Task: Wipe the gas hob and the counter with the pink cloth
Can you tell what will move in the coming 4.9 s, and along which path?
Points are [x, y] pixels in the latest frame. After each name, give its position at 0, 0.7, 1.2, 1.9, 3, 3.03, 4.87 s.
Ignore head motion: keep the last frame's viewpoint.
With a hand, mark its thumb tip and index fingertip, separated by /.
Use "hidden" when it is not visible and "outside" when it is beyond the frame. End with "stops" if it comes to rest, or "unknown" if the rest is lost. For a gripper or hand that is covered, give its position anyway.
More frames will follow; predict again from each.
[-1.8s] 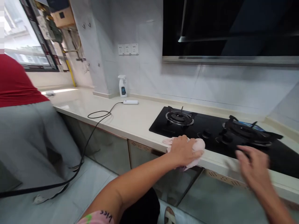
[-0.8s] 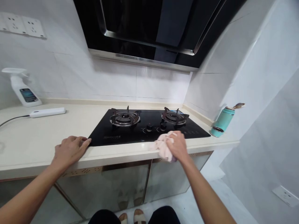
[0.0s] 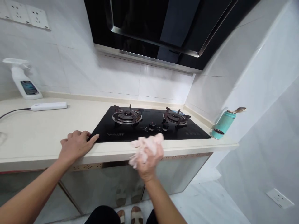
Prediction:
pink cloth: [146, 150] [172, 150] [211, 149] [167, 139] [178, 140] [177, 140] [174, 131]
right hand: [139, 155]/[143, 148] [174, 158]/[174, 156] [212, 145]/[213, 139] [165, 139]/[165, 135] [174, 137]/[179, 131] [172, 137]/[178, 131] [169, 129]/[169, 126]

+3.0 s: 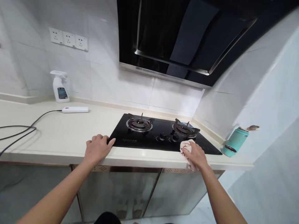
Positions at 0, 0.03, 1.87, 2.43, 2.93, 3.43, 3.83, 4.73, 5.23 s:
pink cloth: [188, 152] [187, 152] [184, 143] [208, 149] [205, 145] [189, 158] [224, 164] [129, 156] [161, 149]
right hand: [184, 148]/[189, 143] [183, 148]/[188, 143] [179, 140]/[178, 137] [207, 144]/[206, 138] [199, 140]/[201, 139] [190, 159]/[186, 155] [221, 159]/[219, 151] [119, 154]/[120, 145] [163, 140]/[161, 136]

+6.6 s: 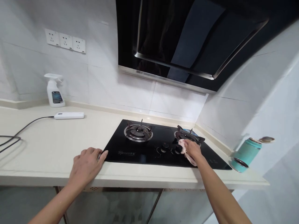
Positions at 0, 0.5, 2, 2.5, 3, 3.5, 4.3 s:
pink cloth: [186, 151] [169, 139] [146, 156] [158, 159] [229, 209] [208, 168] [134, 157]
right hand: [185, 143]/[182, 142] [168, 136]/[164, 135] [140, 161]/[144, 146] [156, 160]/[161, 154] [219, 188]/[221, 188] [202, 163]/[214, 166] [131, 152]/[140, 146]

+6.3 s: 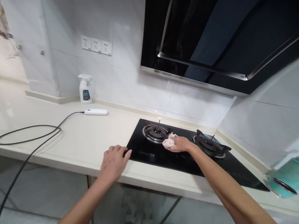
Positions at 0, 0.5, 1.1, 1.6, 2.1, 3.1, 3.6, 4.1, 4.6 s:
pink cloth: [170, 141] [152, 156] [143, 160] [128, 144] [128, 156] [130, 145] [126, 121] [134, 126] [120, 156]
left hand: [129, 151]/[127, 153] [127, 149]/[126, 149] [125, 149]/[125, 150] [119, 146]/[119, 142] [124, 162]/[123, 144] [134, 145]/[133, 141] [134, 120]/[132, 120] [139, 125]/[137, 125] [125, 158]/[125, 155]
right hand: [170, 149]/[170, 144] [144, 172]/[147, 153] [139, 175]/[140, 158] [122, 153]/[127, 144] [136, 172]/[137, 147] [167, 178]/[165, 164] unknown

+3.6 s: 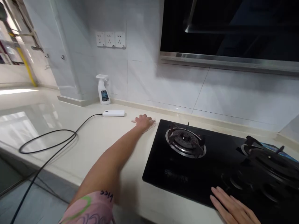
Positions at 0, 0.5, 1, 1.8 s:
pink cloth: [145, 122] [153, 128] [139, 172] [86, 157]
left hand: [153, 120]/[151, 120] [160, 127]/[157, 126] [146, 178]/[146, 170] [100, 155]/[99, 149]

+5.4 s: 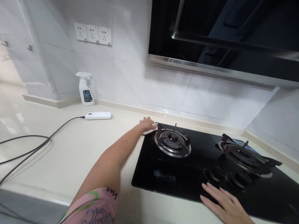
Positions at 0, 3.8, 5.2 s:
pink cloth: [150, 129] [126, 136] [149, 214]
left hand: [156, 128]/[154, 125] [135, 139]/[133, 136] [175, 223]/[170, 208]
right hand: outside/[200, 200] outside/[198, 196] [218, 203]/[203, 182]

